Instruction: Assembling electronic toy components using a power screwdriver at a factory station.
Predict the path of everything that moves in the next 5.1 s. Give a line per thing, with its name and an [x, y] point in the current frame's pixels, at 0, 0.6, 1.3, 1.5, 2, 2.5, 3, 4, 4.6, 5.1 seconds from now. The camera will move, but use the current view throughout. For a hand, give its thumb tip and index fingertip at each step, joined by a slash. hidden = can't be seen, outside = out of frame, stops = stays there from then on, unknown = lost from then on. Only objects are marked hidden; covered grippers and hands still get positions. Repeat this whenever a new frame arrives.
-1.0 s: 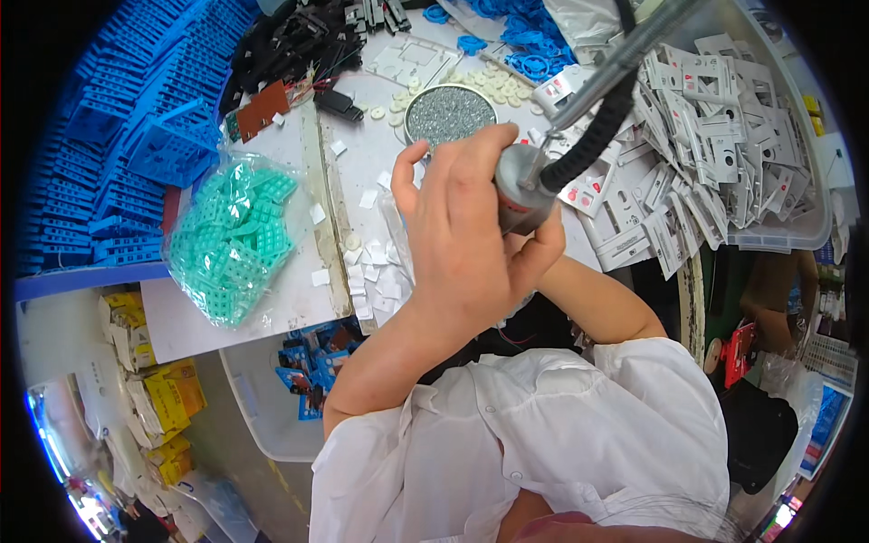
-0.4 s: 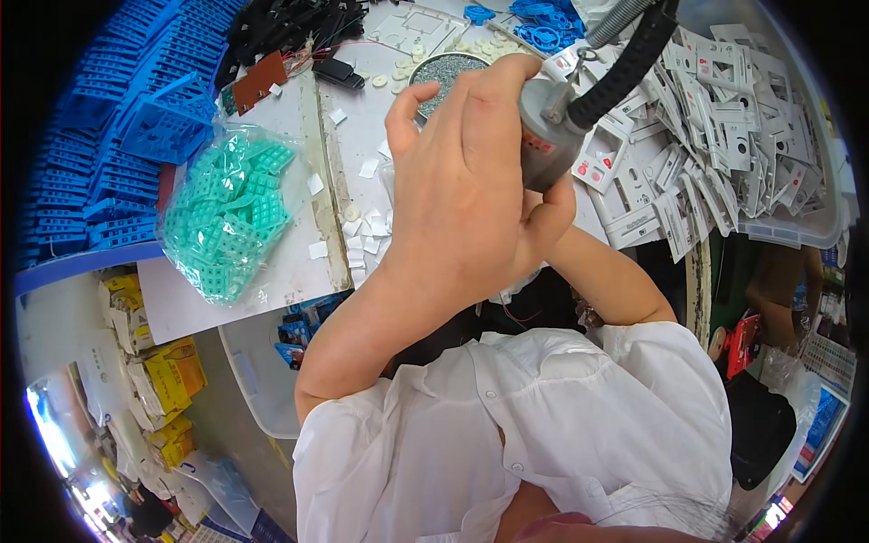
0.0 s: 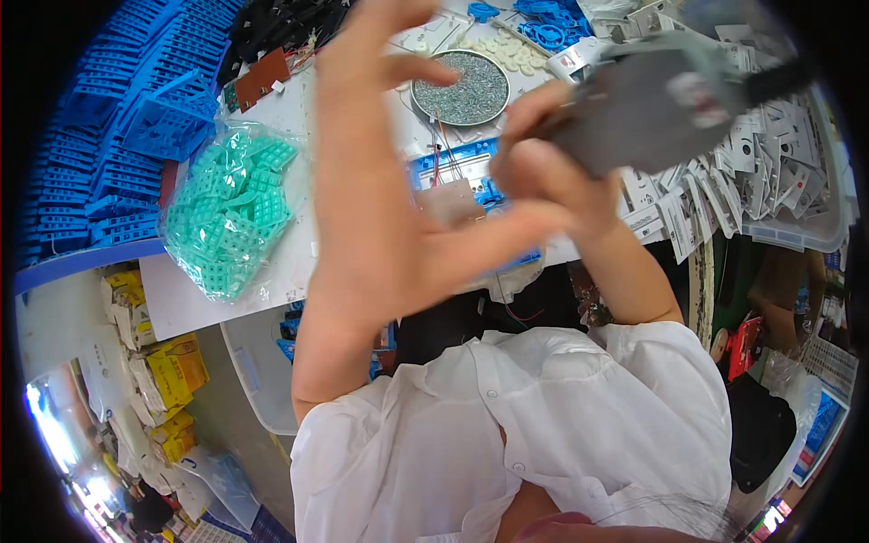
gray power screwdriver: [641, 111] [670, 75] [654, 52] [649, 46] stops
small white ribbon cable with tape: hidden [455, 264] [455, 264] [452, 256] [449, 252] [451, 238] [454, 238] stops
left hand: [513, 181]/[446, 33] [427, 307]/[425, 299] [453, 276]/[440, 262] [452, 273]/[440, 262] [441, 261]/[436, 250] [446, 256]/[444, 246] [452, 257]/[443, 244] [443, 254]/[446, 243] stops
right hand: [503, 153]/[499, 128] [646, 93]/[671, 60] [470, 252]/[470, 243] [471, 256]/[470, 244] [463, 252]/[462, 238] [460, 240]/[458, 230] [464, 242]/[460, 229] [463, 236]/[466, 228] stops

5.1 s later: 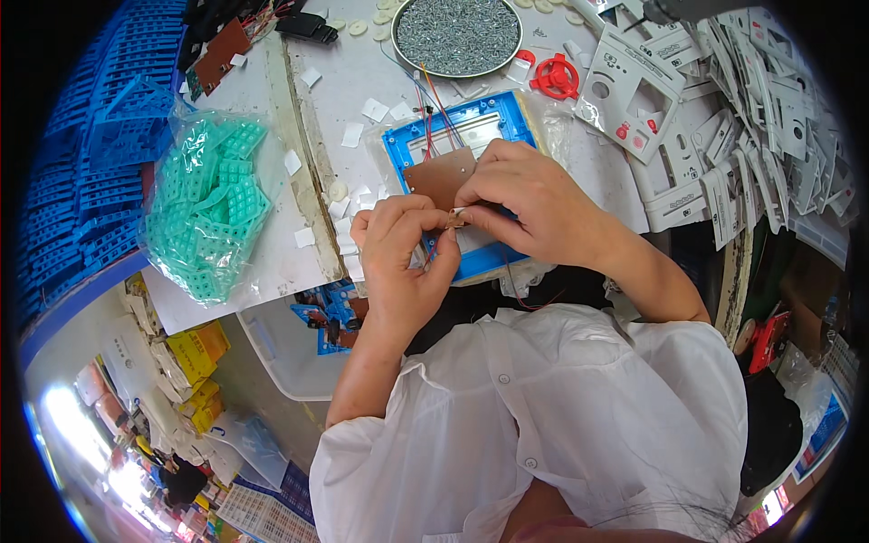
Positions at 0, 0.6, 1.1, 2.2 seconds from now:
small white ribbon cable with tape: [456, 219] [447, 220] [449, 221] [465, 240]
left hand: [446, 237]/[446, 227] [449, 234]/[446, 233] [437, 228]/[438, 217] [456, 247]/[443, 250]
right hand: [469, 216]/[471, 207] [473, 235]/[469, 222] [477, 234]/[468, 222] [501, 266]/[487, 254]

